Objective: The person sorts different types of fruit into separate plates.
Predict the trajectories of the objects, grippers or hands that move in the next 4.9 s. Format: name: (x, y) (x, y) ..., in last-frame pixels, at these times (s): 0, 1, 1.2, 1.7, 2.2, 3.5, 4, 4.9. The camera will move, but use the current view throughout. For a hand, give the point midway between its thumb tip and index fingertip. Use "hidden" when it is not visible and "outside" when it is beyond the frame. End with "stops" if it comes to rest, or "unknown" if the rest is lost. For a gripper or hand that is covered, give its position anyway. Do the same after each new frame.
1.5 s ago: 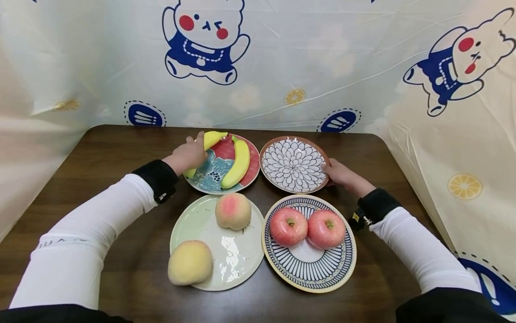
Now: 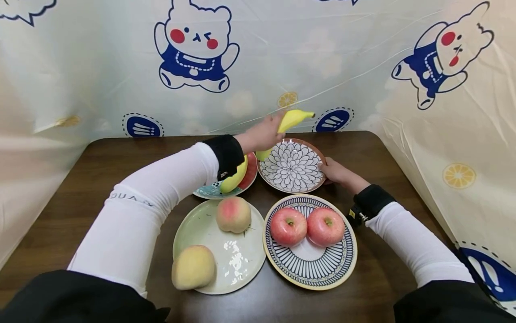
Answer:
yellow banana: (280, 129) (282, 151) (281, 151) (283, 150) (282, 156) stops
yellow banana: (240, 172) (240, 172) (240, 172) (240, 172) (240, 172) (238, 166) (237, 165) (233, 131)
left hand: (283, 120) (281, 148) (281, 148) (280, 149) (277, 127) (238, 162) (235, 162) (234, 132)

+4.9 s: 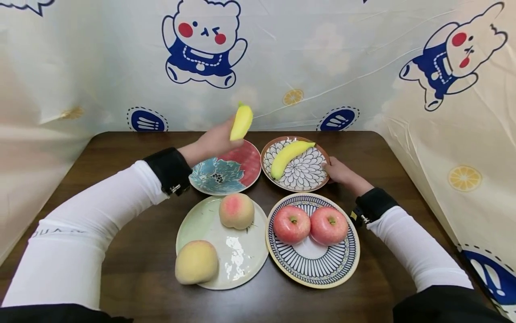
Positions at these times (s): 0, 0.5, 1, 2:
yellow banana: (239, 128) (304, 120) (320, 155) hidden
left hand: (240, 129) (294, 120) (309, 156) unknown

